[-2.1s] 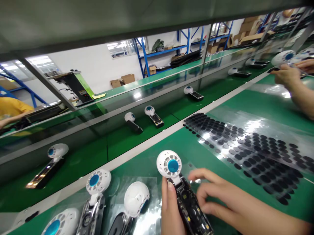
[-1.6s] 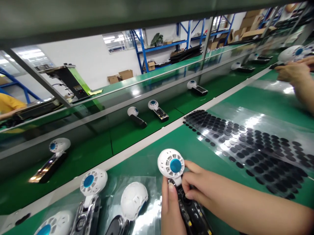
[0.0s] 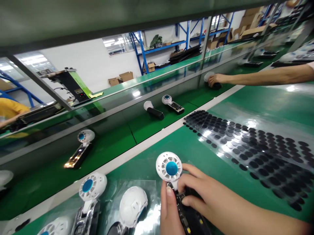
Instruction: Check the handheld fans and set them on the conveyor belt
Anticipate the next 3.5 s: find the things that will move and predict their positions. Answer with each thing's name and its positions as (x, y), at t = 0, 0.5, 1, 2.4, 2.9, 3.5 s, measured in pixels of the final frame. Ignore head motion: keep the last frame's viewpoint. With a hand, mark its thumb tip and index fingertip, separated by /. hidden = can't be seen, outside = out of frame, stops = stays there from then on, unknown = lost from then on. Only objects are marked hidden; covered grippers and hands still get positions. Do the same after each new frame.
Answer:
white handheld fan with blue hub: (179, 193) (153, 151) (134, 119) (189, 89) stops
white handheld fan with blue hub: (173, 104) (174, 98) (182, 93) (189, 186) (188, 182) (186, 180)
right hand: (191, 198)/(185, 198) (177, 110)/(178, 106) (182, 103)/(185, 103) unknown

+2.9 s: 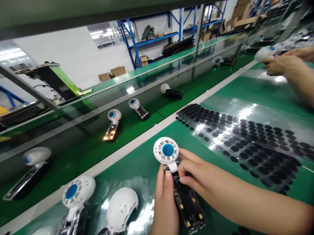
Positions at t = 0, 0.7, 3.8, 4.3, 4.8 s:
white handheld fan with blue hub: (178, 183) (177, 179) (157, 88) stops
white handheld fan with amber lights: (112, 125) (112, 125) (170, 185) (173, 181) (175, 182)
left hand: (167, 169)/(167, 160) (168, 170)/(167, 161) (178, 185)/(162, 170) (186, 191)/(161, 171) (176, 188)/(162, 172)

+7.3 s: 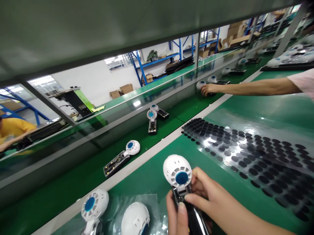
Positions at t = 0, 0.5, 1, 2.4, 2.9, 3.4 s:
white handheld fan with amber lights: (184, 197) (133, 164) (107, 147) (122, 139) (131, 133) (131, 127)
white handheld fan with black handle: (152, 121) (152, 121) (152, 121) (180, 120) hidden hidden

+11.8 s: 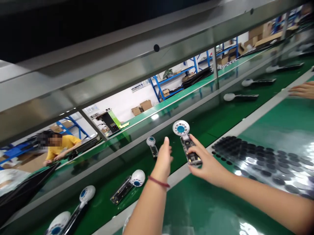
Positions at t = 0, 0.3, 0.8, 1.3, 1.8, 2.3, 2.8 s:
white handheld fan with blue hub: (187, 143) (225, 206) outside outside outside outside outside
left hand: (165, 138)/(170, 141) (192, 172)/(231, 190) (243, 226)/(245, 227) (236, 234)/(243, 234) outside/(243, 230) unknown
right hand: (190, 164)/(188, 155) outside outside outside outside outside outside

